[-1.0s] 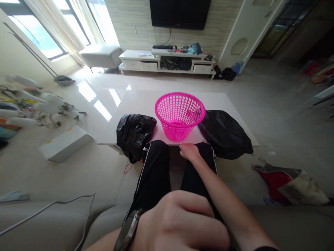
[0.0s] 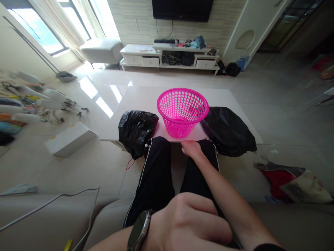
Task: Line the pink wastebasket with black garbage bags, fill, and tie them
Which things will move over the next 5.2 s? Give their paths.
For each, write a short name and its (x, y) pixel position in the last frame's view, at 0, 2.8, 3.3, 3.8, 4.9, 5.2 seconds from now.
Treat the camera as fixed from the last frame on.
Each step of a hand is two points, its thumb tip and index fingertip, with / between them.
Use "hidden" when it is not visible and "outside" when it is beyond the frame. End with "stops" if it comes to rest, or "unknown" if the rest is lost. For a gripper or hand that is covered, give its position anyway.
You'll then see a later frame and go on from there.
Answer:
left hand: outside (229, 245)/(213, 223) (202, 176)/(190, 177) (193, 170)/(193, 179) (181, 174)/(189, 171) (183, 174)/(188, 173)
right hand: (183, 148)/(183, 147) (183, 148)/(183, 147) (183, 147)/(183, 147) (184, 147)/(183, 147) (240, 150)/(239, 150) (245, 140)/(242, 138)

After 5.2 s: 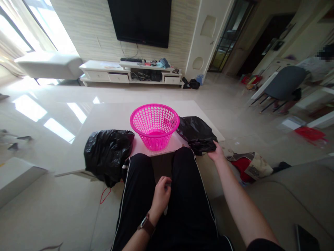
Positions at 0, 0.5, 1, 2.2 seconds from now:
pink plastic wastebasket: (155, 126) (155, 126) (155, 126) (164, 157)
black garbage bag: (197, 135) (228, 140) hidden hidden
left hand: (167, 187)/(173, 183) (176, 187)/(181, 184) (193, 218)/(209, 221) (161, 190)/(163, 185)
right hand: (212, 140)/(209, 139) (238, 120)/(235, 116) (249, 195)/(239, 176) outside

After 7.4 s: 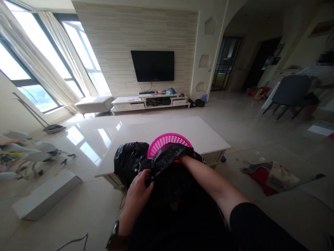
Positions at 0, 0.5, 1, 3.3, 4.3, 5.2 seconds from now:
pink plastic wastebasket: (169, 148) (169, 148) (169, 148) (171, 162) (171, 159) (169, 149)
black garbage bag: (171, 171) (170, 170) (169, 169) (170, 153) (171, 156) (168, 145)
left hand: (153, 180)/(151, 172) (155, 170)/(150, 163) (151, 170)/(149, 165) (153, 148)/(150, 151) (154, 179)/(157, 180) (162, 171)/(161, 160)

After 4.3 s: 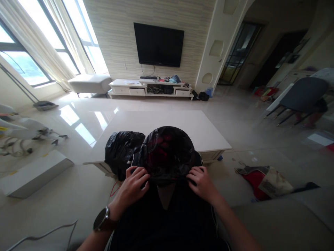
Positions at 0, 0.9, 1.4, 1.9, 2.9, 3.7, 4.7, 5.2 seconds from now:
pink plastic wastebasket: (168, 158) (166, 145) (166, 139) (167, 140) (169, 140) (174, 136) stops
black garbage bag: (168, 154) (166, 141) (167, 135) (167, 137) (170, 136) (175, 131) stops
left hand: (146, 179)/(150, 180) (157, 169)/(156, 156) (154, 152)/(151, 149) (154, 148)/(152, 149) (153, 147)/(153, 147) (155, 149)/(154, 146) (162, 148)/(162, 146) (160, 147)/(159, 145)
right hand: (189, 180)/(186, 179) (181, 163)/(182, 152) unknown

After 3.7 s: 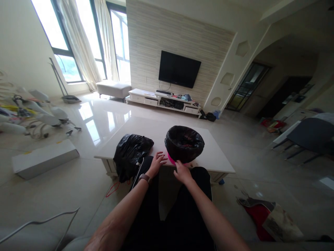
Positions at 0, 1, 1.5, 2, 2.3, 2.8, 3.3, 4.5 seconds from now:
left hand: (164, 155)/(163, 153) (169, 157)/(170, 155) (168, 155)/(166, 154) (167, 156)/(165, 154) (167, 156)/(166, 155) stops
right hand: (175, 170)/(174, 164) (183, 152)/(180, 146) (201, 151)/(196, 147) (175, 173)/(174, 165) (175, 169)/(173, 161) (181, 173)/(180, 162) (182, 149)/(180, 143) (189, 155)/(186, 153)

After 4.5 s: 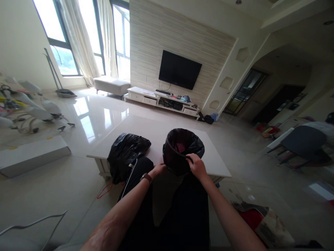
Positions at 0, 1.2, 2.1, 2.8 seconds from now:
pink plastic wastebasket: (183, 153) (181, 160) (182, 169) (187, 177)
black garbage bag: (183, 151) (182, 158) (183, 167) (186, 175)
right hand: (187, 158)/(185, 157) (186, 177)/(182, 177) (174, 162)/(172, 156) (169, 164)/(173, 154)

